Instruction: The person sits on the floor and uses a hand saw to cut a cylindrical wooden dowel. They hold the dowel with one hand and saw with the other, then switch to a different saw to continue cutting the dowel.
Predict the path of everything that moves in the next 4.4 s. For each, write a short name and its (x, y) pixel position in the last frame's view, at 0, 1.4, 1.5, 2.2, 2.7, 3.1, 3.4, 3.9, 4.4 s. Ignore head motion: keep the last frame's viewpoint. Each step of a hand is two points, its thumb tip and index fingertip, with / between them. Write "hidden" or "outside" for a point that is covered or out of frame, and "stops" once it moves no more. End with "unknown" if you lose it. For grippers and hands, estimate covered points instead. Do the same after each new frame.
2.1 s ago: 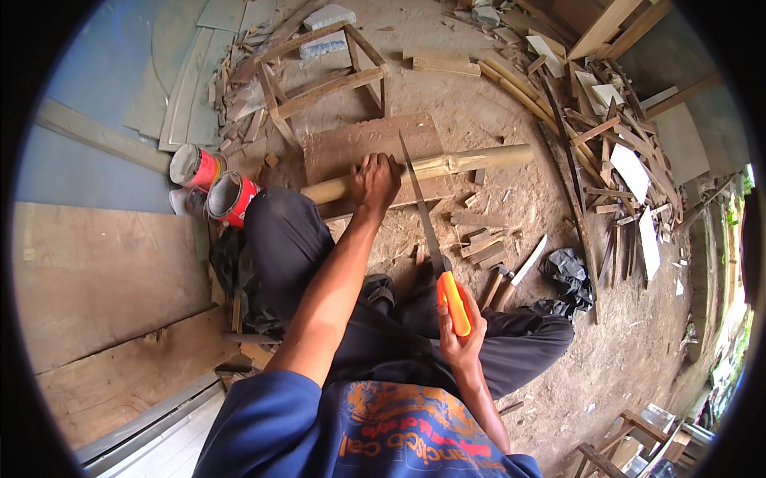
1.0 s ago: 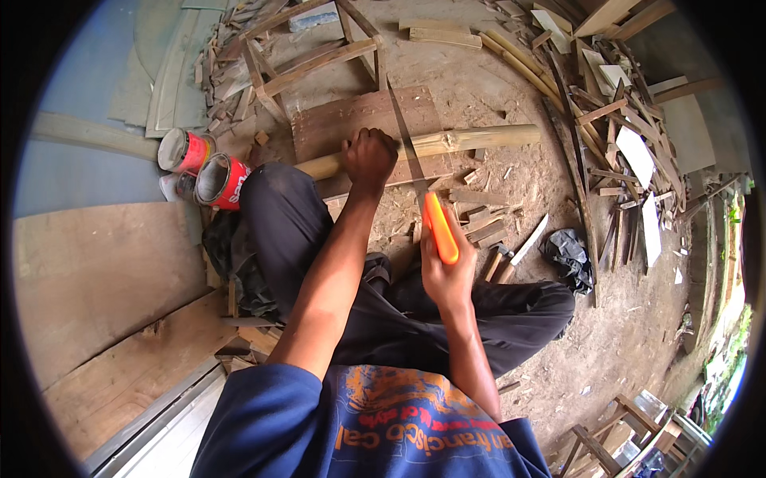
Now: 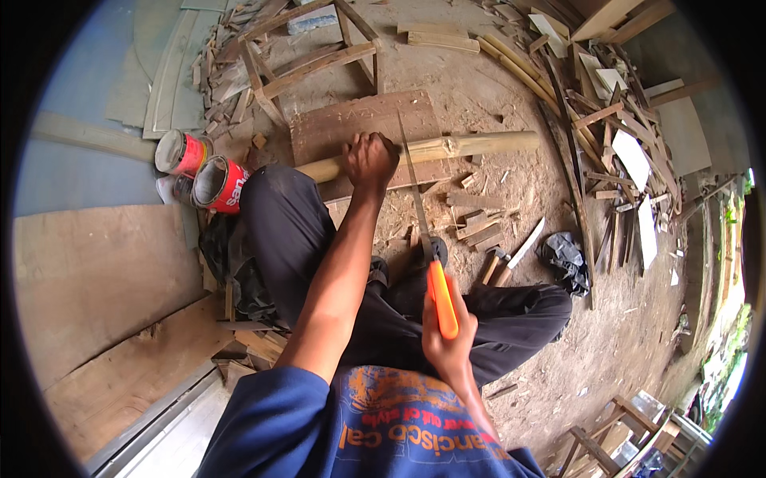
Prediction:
hand saw with orange handle: (425, 233) (429, 197) (430, 184) (433, 236) (436, 216) (440, 213) (434, 159) (440, 216) (546, 198)
left hand: (387, 139)/(379, 144) (386, 142)/(382, 148) (387, 142)/(383, 148) (392, 142)/(385, 146) (396, 140)/(384, 144) (398, 139)/(390, 143) (398, 139)/(391, 144) (407, 137)/(392, 140) (406, 143)/(393, 148)
right hand: (430, 292)/(445, 264) (427, 262)/(440, 234) (425, 243)/(438, 215) (434, 290)/(448, 260) (432, 262)/(443, 234) (437, 260)/(452, 233) (431, 200)/(445, 180) (431, 261)/(436, 278) (514, 252)/(507, 253)

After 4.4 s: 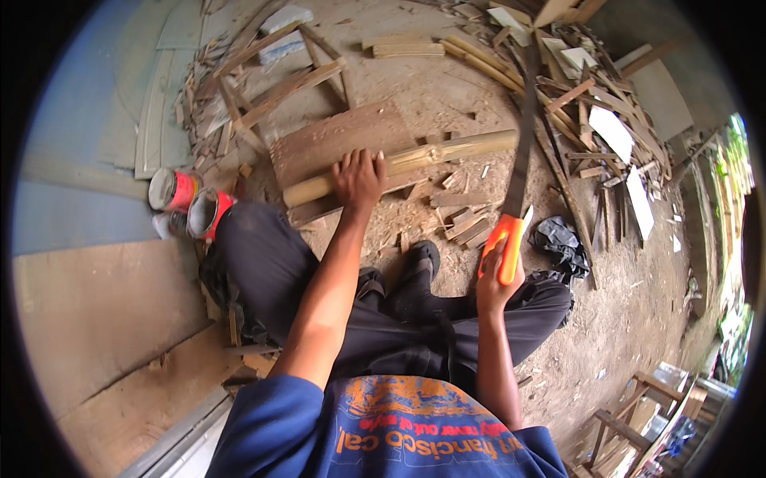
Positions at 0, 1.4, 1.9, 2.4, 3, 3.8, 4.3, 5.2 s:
bamboo pole: (401, 161) (408, 154) (378, 133) (357, 84) (350, 65) (354, 77) (409, 133) (433, 131)
hand saw with orange handle: (518, 182) (507, 223) (510, 227) (510, 227) (510, 227) (510, 227) (510, 227) (501, 236)
brown rectangular wooden board: (343, 148) (343, 148) (343, 148) (364, 163) (513, 118) (386, 140) (374, 124) (374, 124)
left hand: (379, 154)/(369, 161) (324, 187)/(303, 166) (296, 198)/(274, 198) (278, 196)/(271, 198) (302, 174)/(311, 189) (288, 194)/(279, 202) (352, 191)/(325, 187) (396, 139)/(375, 130)
right hand: (497, 242)/(492, 244) (485, 260)/(492, 263) (416, 205)/(418, 206) (391, 170)/(394, 170) (539, 146)/(539, 143) (405, 155)/(406, 154) (504, 234)/(499, 240) (457, 264)/(467, 254)

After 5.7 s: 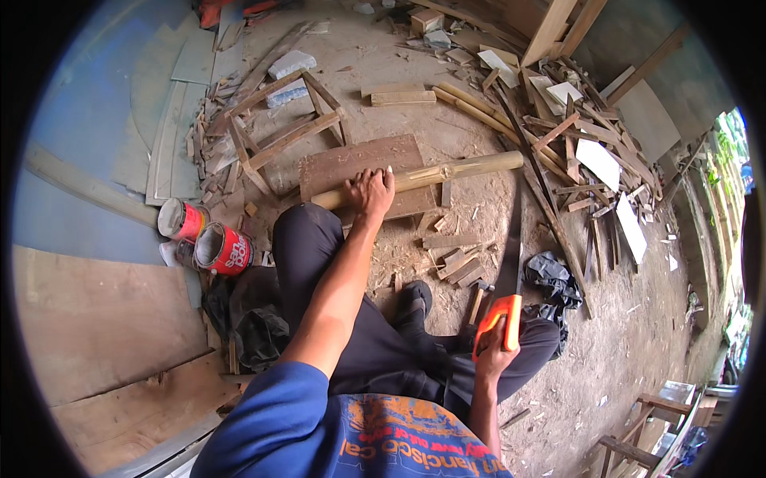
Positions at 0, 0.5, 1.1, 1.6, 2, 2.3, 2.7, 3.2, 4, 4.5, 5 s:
bamboo pole: (419, 178) (431, 182) (424, 187) (426, 183) (422, 172) (427, 180) (428, 193) (429, 189) (437, 181) (442, 191) (441, 196)
hand saw with orange handle: (510, 265) (445, 258) (426, 198) (430, 201) (440, 229) (461, 265) (462, 281) (451, 291) (456, 169) (455, 170) (456, 111)
left hand: (389, 171)/(381, 179) (401, 173)/(394, 171) (398, 178)/(391, 177) (399, 175)/(392, 176) (397, 168)/(388, 173) (395, 167)/(388, 170) (407, 188)/(398, 186) (421, 186)/(400, 177) (413, 165)/(408, 167) (411, 182)/(405, 183) (411, 188)/(403, 183)
right hand: (501, 320)/(491, 331) (442, 315)/(442, 321) (435, 264)/(436, 280) (432, 268)/(432, 279) (435, 294)/(436, 308) (451, 337)/(451, 339) (452, 339)/(451, 345) (447, 329)/(452, 328) (447, 276)/(456, 277) (455, 262)/(474, 258) (463, 193)/(481, 196)

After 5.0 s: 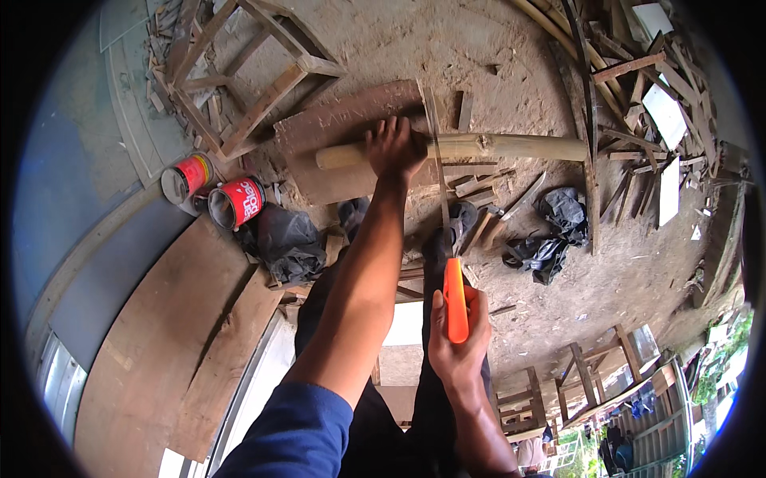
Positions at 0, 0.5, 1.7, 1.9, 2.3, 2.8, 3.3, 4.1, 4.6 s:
bamboo pole: (452, 146) (454, 151) (451, 155) (454, 153) (459, 143) (458, 140) (456, 145) (389, 182) (403, 154)
hand saw with orange handle: (446, 227) (432, 225) (438, 220) (440, 229) (452, 240) (455, 238) (454, 243) (554, 289) (516, 295)
left hand: (415, 136)/(406, 123) (423, 143)/(412, 125) (427, 146)/(418, 137) (425, 142)/(413, 131) (427, 137)/(415, 132) (429, 152)/(416, 136) (430, 167)/(415, 144) (443, 187)/(420, 183) (428, 182)/(397, 153)
right hand: (436, 299)/(458, 292) (419, 289)/(440, 287) (433, 287)/(448, 284) (430, 297)/(447, 294) (444, 316)/(463, 305) (453, 312)/(470, 299) (454, 320)/(467, 310) (527, 350)/(527, 346) (489, 361)/(498, 353)

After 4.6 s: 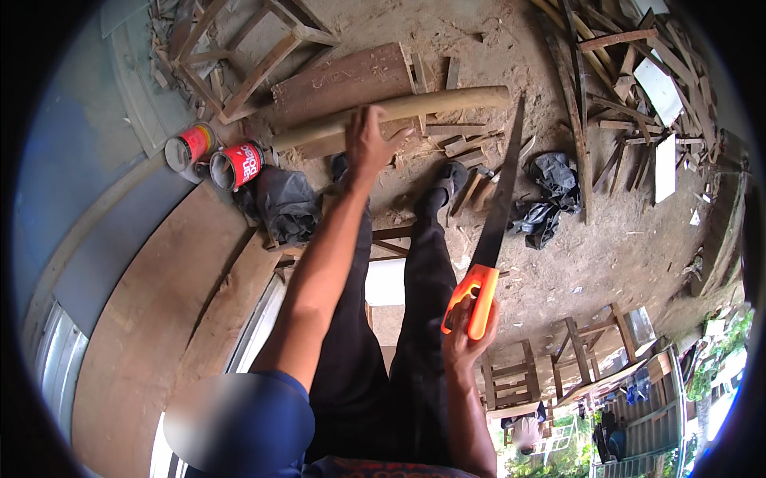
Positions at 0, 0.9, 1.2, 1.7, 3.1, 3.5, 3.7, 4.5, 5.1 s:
bamboo pole: (389, 109) (412, 111) stops
hand saw with orange handle: (493, 233) (455, 223) (446, 220) (438, 207) (431, 137) (430, 130) (434, 147) (429, 128) (429, 124)
left hand: (412, 134)/(383, 108) (410, 114)/(395, 97) (392, 94)/(384, 96) (399, 110)/(392, 107) (400, 111)/(394, 107) (403, 111)/(393, 107) (403, 112)/(393, 109) (403, 109)/(393, 103) (401, 102)/(391, 97)
right hand: (467, 299)/(477, 292) (445, 291)/(459, 279) (437, 289)/(452, 278) (430, 278)/(446, 270) (439, 197)/(446, 198) (438, 184)/(445, 184) (440, 191)/(447, 190) (438, 178)/(445, 181) (436, 178)/(444, 180)

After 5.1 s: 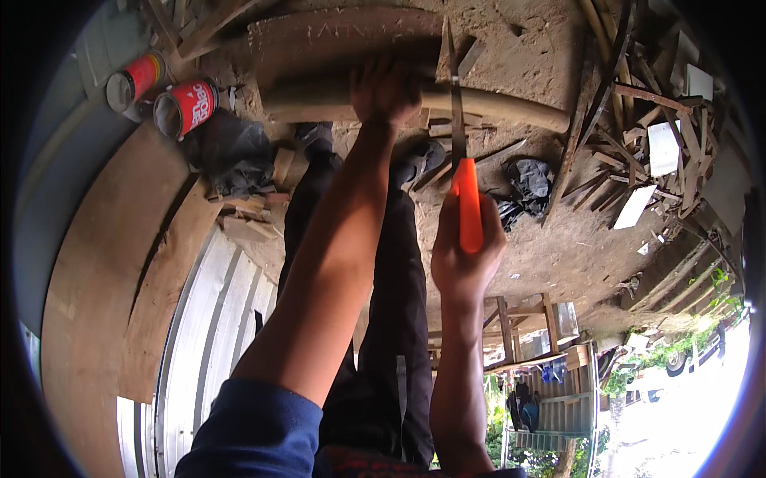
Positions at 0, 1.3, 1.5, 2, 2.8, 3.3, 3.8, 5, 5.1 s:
hand saw with orange handle: (460, 143) (459, 143) (461, 164) (457, 112) (455, 127) (449, 206) (454, 184) (451, 152) (452, 154)
left hand: (410, 78)/(399, 68) (407, 88)/(400, 76) (409, 84)/(401, 71) (408, 78)/(402, 61) (409, 62)/(387, 33) (407, 79)/(398, 60) (404, 86)/(397, 79) stops
right hand: (452, 216)/(458, 217) (450, 222)/(459, 225) (456, 217)/(465, 219) (449, 156)/(458, 162) (440, 185)/(438, 200) (432, 273)/(432, 292) (438, 257)/(435, 270) (433, 211)/(431, 228) (434, 219)/(433, 232)

